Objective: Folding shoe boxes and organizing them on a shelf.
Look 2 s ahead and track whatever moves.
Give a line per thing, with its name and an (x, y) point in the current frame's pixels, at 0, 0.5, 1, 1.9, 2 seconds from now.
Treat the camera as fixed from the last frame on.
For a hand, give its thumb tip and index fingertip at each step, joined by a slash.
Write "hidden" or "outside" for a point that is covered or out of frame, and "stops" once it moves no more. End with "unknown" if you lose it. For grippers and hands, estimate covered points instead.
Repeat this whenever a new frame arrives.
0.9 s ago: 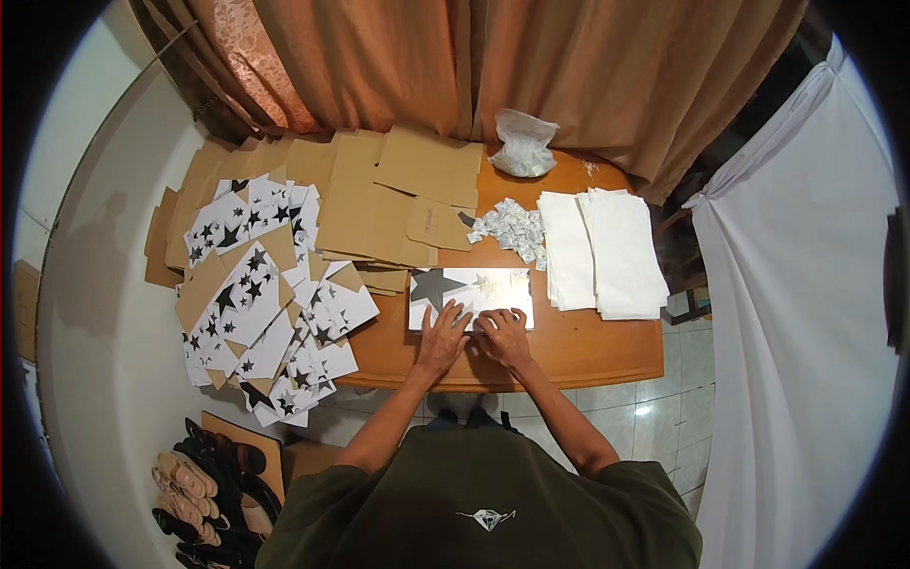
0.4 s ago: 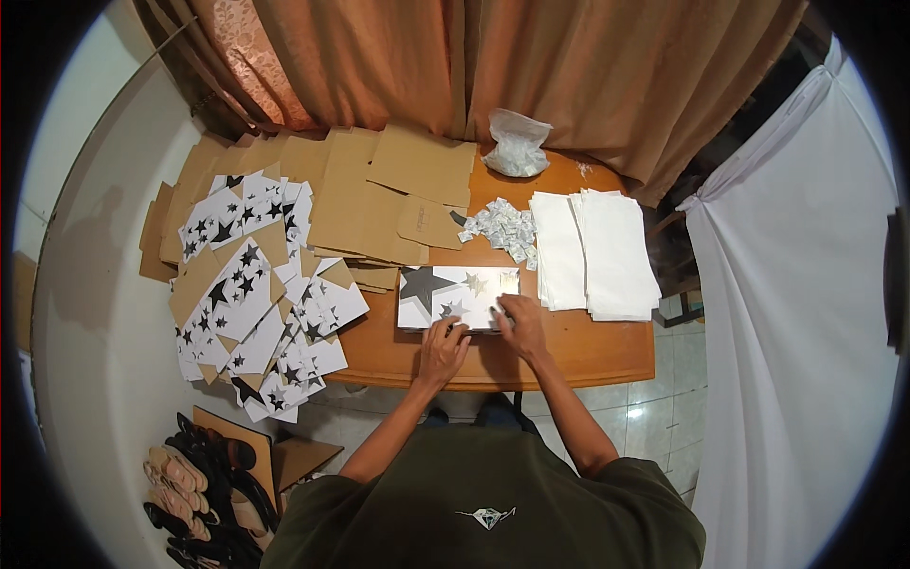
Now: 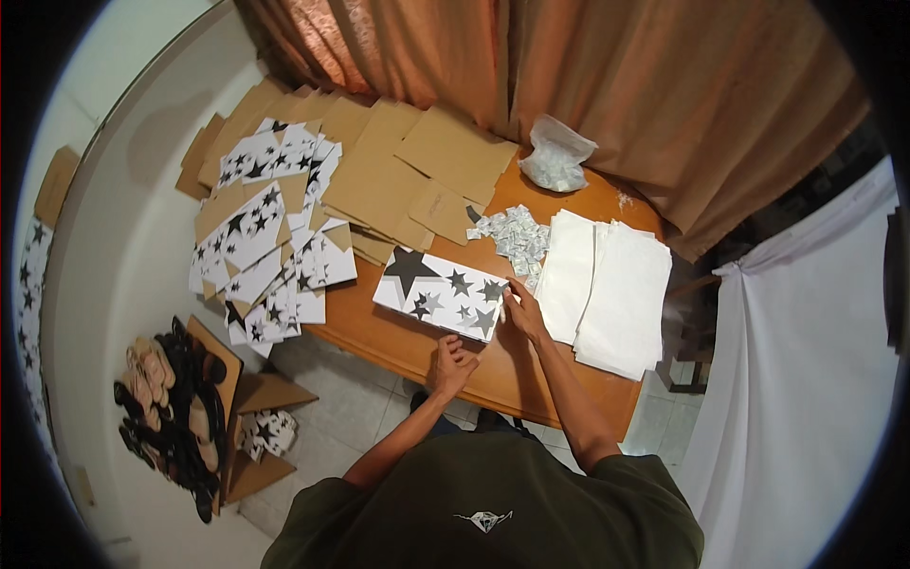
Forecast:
white shoe box with black stars: (439, 294) (454, 312) (372, 457) hidden hidden
left hand: (486, 360)/(463, 338) (477, 364)/(437, 346) (389, 502)/(344, 492) unknown
right hand: (512, 291)/(516, 277) (515, 327)/(510, 299) (441, 461)/(424, 427) unknown

